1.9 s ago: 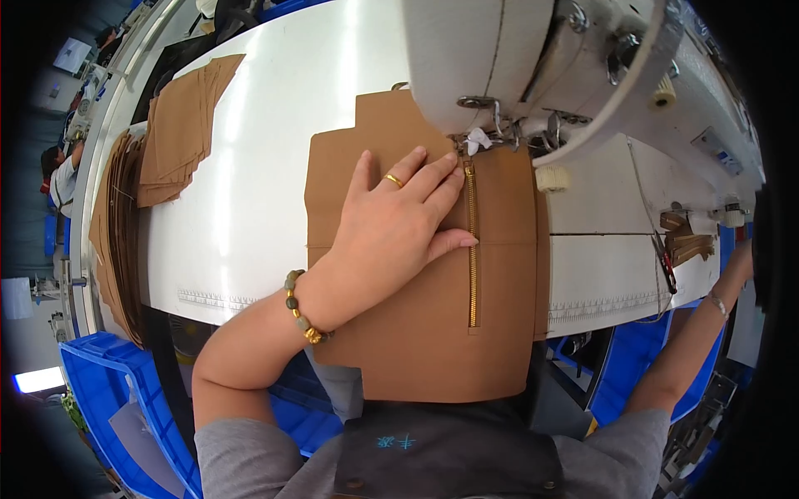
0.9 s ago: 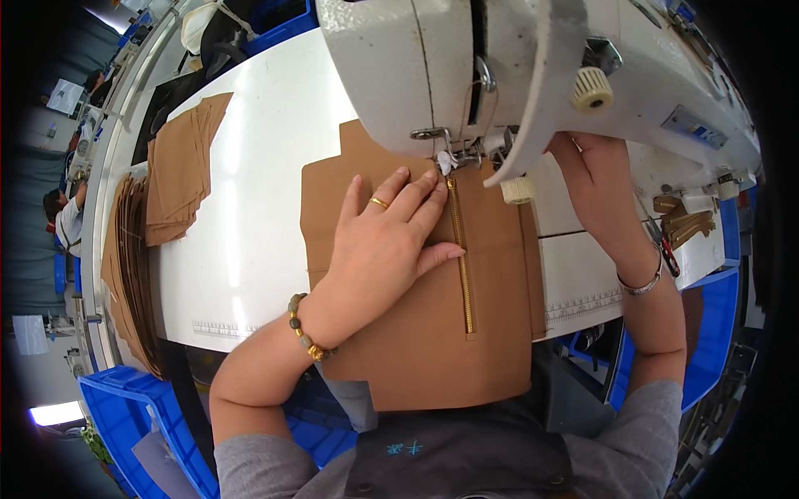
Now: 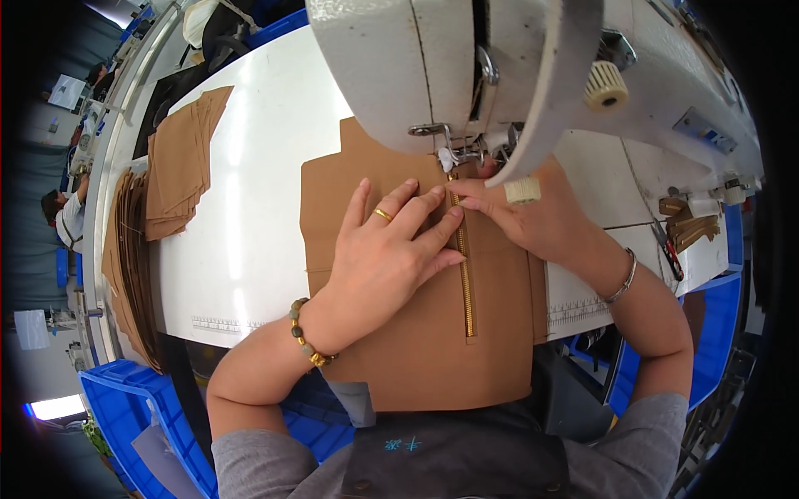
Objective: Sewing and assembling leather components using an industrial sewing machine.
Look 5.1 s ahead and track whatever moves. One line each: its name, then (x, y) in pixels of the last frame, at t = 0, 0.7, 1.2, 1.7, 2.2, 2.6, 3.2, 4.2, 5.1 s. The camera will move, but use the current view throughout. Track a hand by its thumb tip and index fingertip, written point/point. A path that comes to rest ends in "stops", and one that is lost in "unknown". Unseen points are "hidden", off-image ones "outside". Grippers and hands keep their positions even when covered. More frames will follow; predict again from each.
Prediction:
brown leather panel with gold zipper: (424, 262) (422, 259) (422, 243) (420, 240) (423, 237) stops
left hand: (447, 261)/(455, 213) (451, 260)/(444, 200) unknown
right hand: (469, 213)/(470, 190) (471, 249)/(470, 206) (470, 242)/(477, 205) (468, 231)/(473, 200) (479, 211)/(490, 192) (538, 296)/(548, 289) (478, 333)/(477, 317) (488, 360)/(471, 332) (524, 363)/(510, 351)

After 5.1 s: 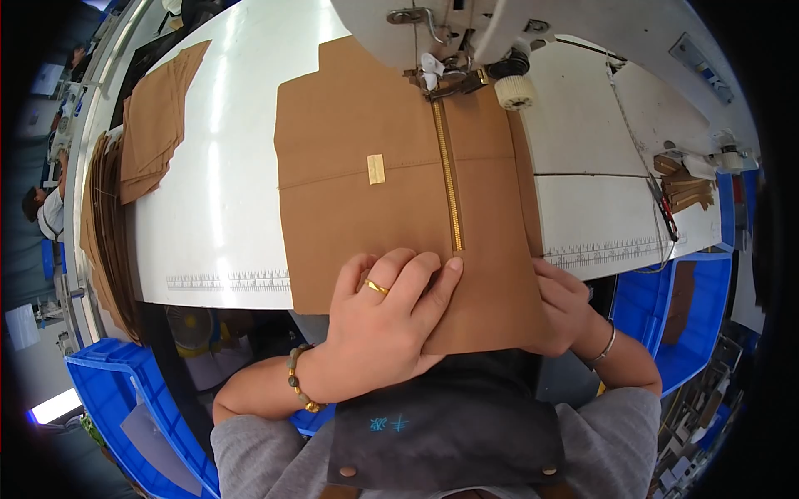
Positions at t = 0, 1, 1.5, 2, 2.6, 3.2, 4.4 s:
brown leather panel with gold zipper: (409, 172) (406, 170) (404, 138) (401, 119) (398, 92) (398, 93) (389, 70)
left hand: (448, 330)/(456, 266) (446, 274)/(437, 174) (439, 224)/(429, 127) (440, 213)/(428, 138) (438, 177)/(433, 129) (437, 218)/(427, 143) (436, 183)/(423, 116)
right hand: (516, 316)/(501, 302) (477, 270)/(470, 197) (466, 230)/(455, 149) (463, 225)/(457, 174) (458, 195)/(452, 148) (456, 192)/(458, 150) (453, 183)/(447, 135)

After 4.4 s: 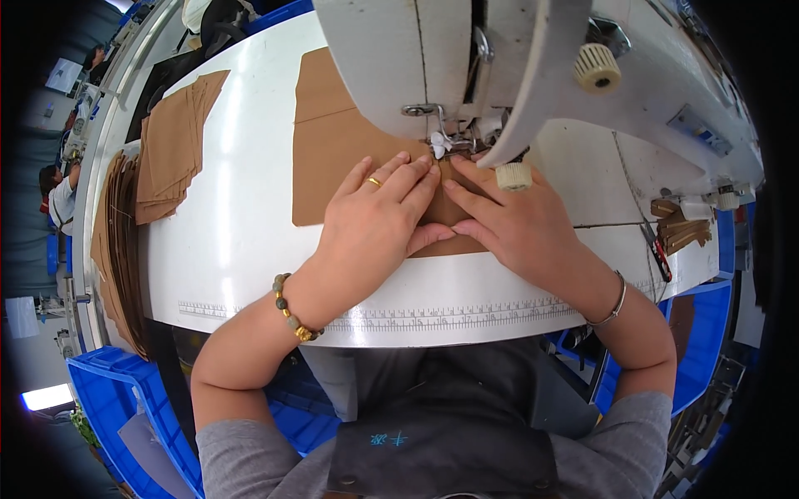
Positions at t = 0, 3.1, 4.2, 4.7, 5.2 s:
brown leather panel with gold zipper: (402, 122) (401, 103) (520, 151) (526, 147) (541, 149)
left hand: (441, 233)/(432, 169) (451, 221)/(440, 164) (389, 232)/(435, 220) (448, 212)/(481, 178) (477, 192)/(500, 162)

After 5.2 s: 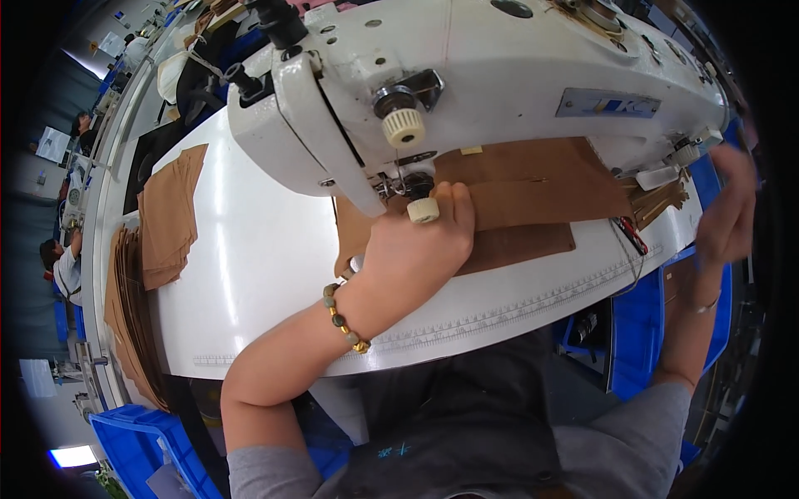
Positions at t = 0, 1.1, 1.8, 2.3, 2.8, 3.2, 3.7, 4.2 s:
brown leather panel with gold zipper: (482, 168) (450, 183) (436, 183) (441, 176) (438, 178) (439, 184) (447, 177) (445, 183)
left hand: (431, 221)/(446, 189) (353, 238)/(391, 216) (363, 253)/(362, 216) (377, 190)/(375, 149) (357, 175)/(356, 147) (390, 263)/(386, 228) (400, 251)/(395, 214) (410, 248)/(400, 207)

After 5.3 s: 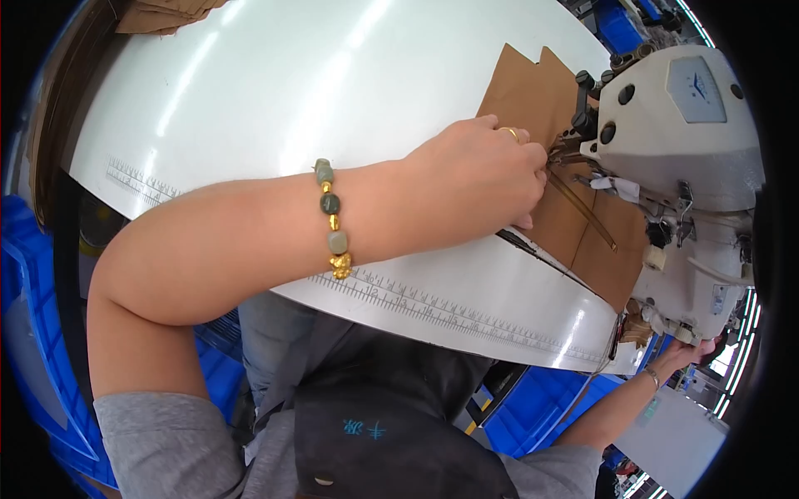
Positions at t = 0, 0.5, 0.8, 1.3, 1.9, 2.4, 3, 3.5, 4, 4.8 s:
brown leather panel with gold zipper: (587, 197) (582, 192) (585, 194) (581, 192) (585, 189) (587, 189) (590, 195) (515, 267) (518, 269) (526, 264)
left hand: (514, 217)/(526, 180) (501, 215)/(525, 174) (497, 215)/(514, 175) (493, 208)/(512, 172) (491, 199)/(508, 161) (496, 198)/(503, 166) (504, 193)/(510, 165) (475, 206)/(510, 170) (479, 238)/(516, 177) (479, 246)/(520, 179)
right hand: (709, 338)/(708, 328) (565, 245)/(574, 232) (525, 214)/(541, 198) (523, 206)/(539, 181) (526, 205)/(539, 180) (520, 206)/(540, 175) (519, 206)/(541, 174) (503, 249)/(527, 200) (493, 259)/(529, 202) (498, 261)/(541, 205)

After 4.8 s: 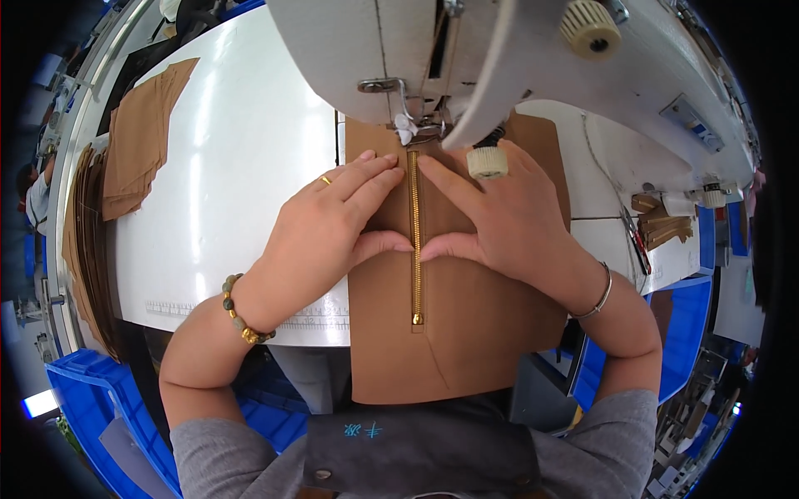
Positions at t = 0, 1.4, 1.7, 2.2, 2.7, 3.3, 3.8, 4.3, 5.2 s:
brown leather panel with gold zipper: (456, 237) (456, 237) (456, 237) (473, 227) (474, 231) (473, 226) (459, 231) stops
left hand: (400, 246)/(399, 170) (371, 314)/(371, 304) (390, 329)/(399, 321) (419, 337)/(415, 314) (427, 340)/(419, 320) (416, 345)/(418, 317) (396, 357)/(408, 328) (380, 296)/(376, 245) (406, 313)/(406, 198)
right hand: (429, 249)/(440, 176) (490, 354)/(466, 306) (486, 356)/(454, 309) (614, 241)/(593, 210) (567, 321)/(532, 308) (559, 164)/(555, 135) (442, 342)/(430, 306) (429, 358)/(421, 321) (437, 314)/(432, 235)

